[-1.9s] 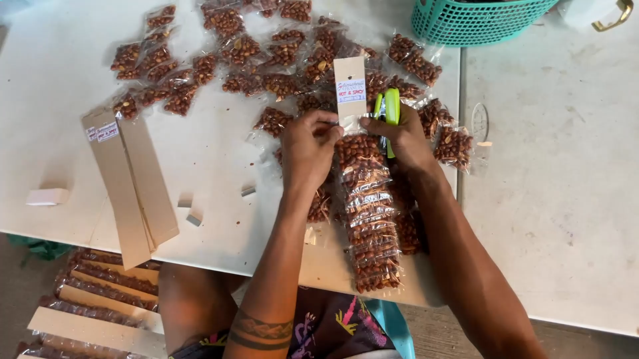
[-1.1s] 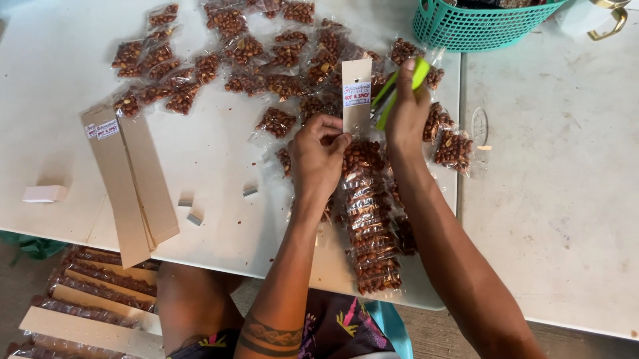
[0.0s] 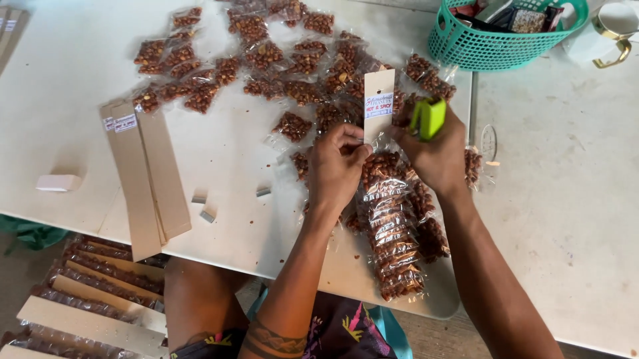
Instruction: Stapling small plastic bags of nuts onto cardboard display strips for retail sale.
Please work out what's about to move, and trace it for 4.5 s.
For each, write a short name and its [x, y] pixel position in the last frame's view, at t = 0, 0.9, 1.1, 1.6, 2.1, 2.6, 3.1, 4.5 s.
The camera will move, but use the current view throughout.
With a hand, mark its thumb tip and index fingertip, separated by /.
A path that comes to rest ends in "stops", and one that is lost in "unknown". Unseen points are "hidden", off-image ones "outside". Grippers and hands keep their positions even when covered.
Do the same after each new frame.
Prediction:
lime green stapler: [428, 118] [489, 115] [427, 110] [409, 105] [404, 115] [405, 119] [411, 116] [404, 88]
cardboard strip filled with nut bags: [385, 189] [382, 191] [386, 192] [388, 197] [383, 194] [381, 196] [386, 194] [391, 207]
small bag of nuts: [292, 127] [292, 127] [292, 127] [292, 127] [296, 137] [324, 137] [377, 153] [380, 164]
left hand: [369, 150]/[364, 136] [367, 150]/[362, 138] [368, 149]/[365, 141] [367, 153]/[366, 139] [301, 151]/[289, 125] [333, 143]/[333, 101] [371, 133]/[361, 102] [368, 144]/[367, 133]
right hand: [387, 134]/[402, 118] [529, 82]/[483, 98] [452, 76]/[424, 92] [414, 74]/[397, 95] [362, 126]/[374, 116] [374, 115]/[382, 119] [368, 120]/[384, 117] [401, 63]/[385, 88]

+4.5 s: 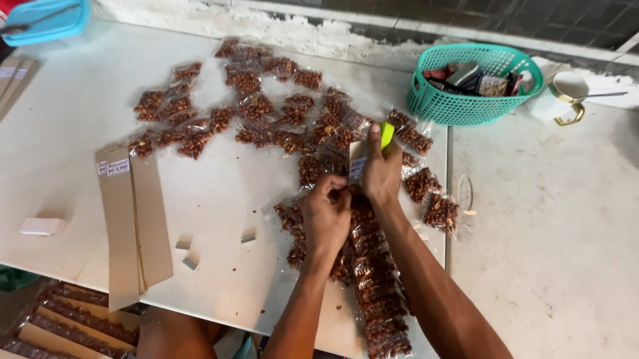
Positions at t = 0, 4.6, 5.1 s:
lime green stapler: [382, 142] [361, 349] outside
cardboard strip filled with nut bags: [372, 254] outside outside
labeled cardboard strip: [121, 227] [165, 223] [543, 313]
left hand: [350, 192]/[349, 182] [171, 270]/[176, 256] [378, 309]/[367, 265]
right hand: [379, 121]/[366, 140] [352, 342]/[351, 330] outside

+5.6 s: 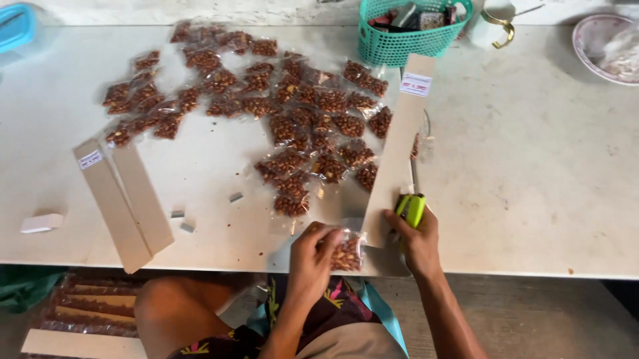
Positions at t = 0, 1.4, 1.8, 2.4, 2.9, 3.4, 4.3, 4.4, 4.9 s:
lime green stapler: [410, 212] [375, 202] [363, 194] [331, 251] [374, 278] [378, 270] [329, 265] [329, 264] [319, 248]
labeled cardboard strip: [397, 152] [351, 130] [346, 129] [335, 147] stops
small bag of nuts: [344, 252] [344, 242] [349, 241] [344, 232] [341, 224] stops
left hand: [337, 234]/[345, 230] [330, 231]/[335, 234] [334, 234]/[342, 237] [328, 241]/[333, 238] [369, 314]/[374, 312] [232, 211]/[238, 199] [314, 242]/[316, 233] [317, 243]/[316, 235] [303, 236]/[288, 203]
right hand: [387, 214]/[399, 217] [388, 180]/[374, 183] [370, 173]/[356, 186] [327, 264]/[322, 211] [380, 241]/[358, 252] [374, 247]/[366, 267] [328, 253]/[313, 255] [326, 251]/[312, 250] [348, 252]/[319, 266]

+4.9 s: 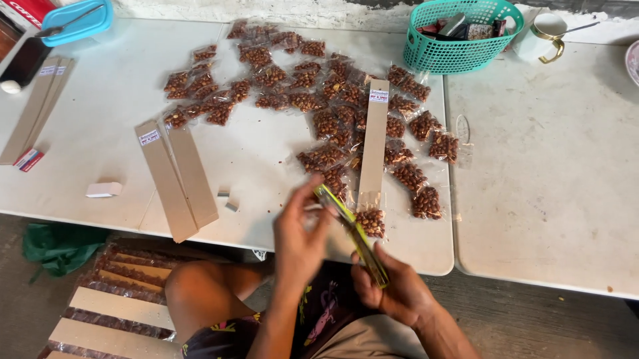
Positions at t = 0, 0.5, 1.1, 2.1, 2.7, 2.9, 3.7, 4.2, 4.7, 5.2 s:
lime green stapler: [354, 234] [453, 201] [383, 168] [373, 173] [379, 171] [374, 172] [367, 168] [384, 154] stops
labeled cardboard strip: [373, 145] [377, 142] [358, 118] [336, 121] [361, 112] [353, 110] [338, 108] [363, 97] [352, 111] [350, 104]
small bag of nuts: [370, 222] [366, 223] [358, 216] [352, 225] [352, 216] [350, 212] [350, 213] [359, 202] [360, 205] [359, 208]
small bag of nuts: hidden hidden hidden hidden hidden hidden hidden [331, 167] [310, 178] [355, 189]
left hand: [343, 219]/[331, 187] [362, 195]/[356, 188] [349, 209]/[341, 199] [341, 208]/[336, 206] [342, 202]/[339, 204] [342, 198]/[339, 201] [341, 202]/[341, 200] [322, 160]/[319, 149] [302, 183]/[295, 172] [346, 173]/[346, 169]
right hand: [379, 243]/[350, 254] [443, 203]/[435, 199] [357, 188]/[369, 184] [347, 202]/[355, 187] [386, 153]/[376, 162] [373, 141]/[377, 158] [370, 148]/[360, 163] [360, 171]/[367, 164] [362, 173]/[369, 162] [370, 157]/[371, 154]

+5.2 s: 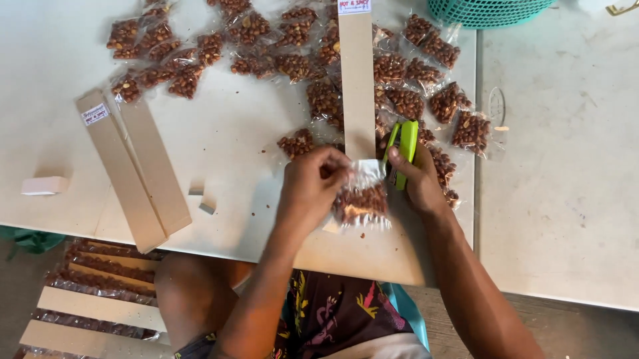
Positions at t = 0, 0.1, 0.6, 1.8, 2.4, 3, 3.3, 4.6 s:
lime green stapler: [402, 150] [403, 145] [401, 145] [411, 132] [416, 138] [420, 133] [431, 128] [409, 118]
labeled cardboard strip: [357, 80] [360, 80] [352, 83] [383, 78] [380, 75] [383, 80] [384, 75] [379, 84]
small bag of nuts: [364, 212] [364, 213] hidden hidden hidden [376, 212] [381, 211] [383, 221]
small bag of nuts: [360, 197] [363, 191] [364, 197] [382, 197] [381, 194] hidden hidden hidden
small bag of nuts: hidden hidden hidden [335, 198] [354, 228] [375, 177] [382, 175] [381, 180]
left hand: [351, 177]/[351, 171] [355, 168]/[350, 162] [351, 171]/[344, 163] [351, 231]/[344, 199] [347, 204]/[349, 196] [375, 154]/[362, 147] [376, 149]/[366, 145] [295, 178]/[290, 167]
right hand: [381, 153]/[381, 146] [375, 163]/[381, 152] [364, 164]/[378, 150] [383, 155]/[384, 138] [394, 139]/[399, 135] [388, 143]/[396, 133] [418, 120]/[417, 120] [379, 138]/[390, 128]

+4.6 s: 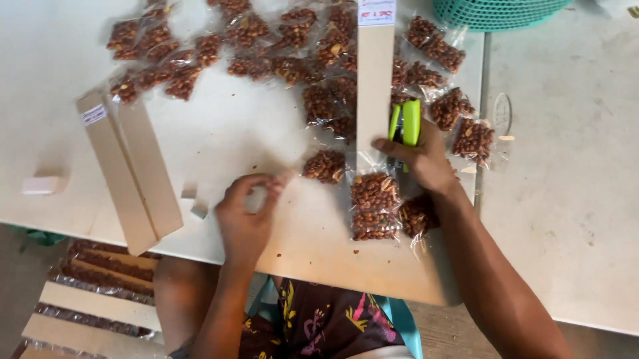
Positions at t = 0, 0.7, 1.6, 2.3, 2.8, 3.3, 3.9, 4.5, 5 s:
lime green stapler: [405, 126] [406, 121] [417, 110] [476, 129] [587, 166] [427, 135] [437, 132] [439, 99] [447, 117]
labeled cardboard strip: [374, 90] [374, 81] [394, 86] [433, 86] [537, 116] [395, 104] [395, 104] [412, 101] [417, 107]
small bag of nuts: [375, 231] [377, 227] [378, 227] hidden hidden [396, 249] [393, 250] [407, 253] [398, 251]
small bag of nuts: [323, 167] [375, 173] [378, 179] [414, 211] [478, 243] hidden hidden hidden hidden
small bag of nuts: [417, 215] [417, 215] hidden hidden [380, 234] [390, 180] [391, 179] [399, 183] [406, 175]
left hand: [285, 185]/[280, 174] [366, 150]/[363, 143] [370, 157]/[368, 155] [405, 184]/[396, 172] [372, 291]/[387, 274] [388, 164]/[383, 152] [387, 154]/[381, 147] [390, 164]/[391, 161] [373, 291]/[353, 246]
right hand: [373, 146]/[386, 136] [375, 141]/[386, 139] [422, 85]/[406, 123] [431, 156]/[454, 131] [503, 173]/[515, 162] [413, 120]/[414, 124] [418, 127]/[424, 127] [438, 85]/[414, 105] [411, 129]/[423, 113]

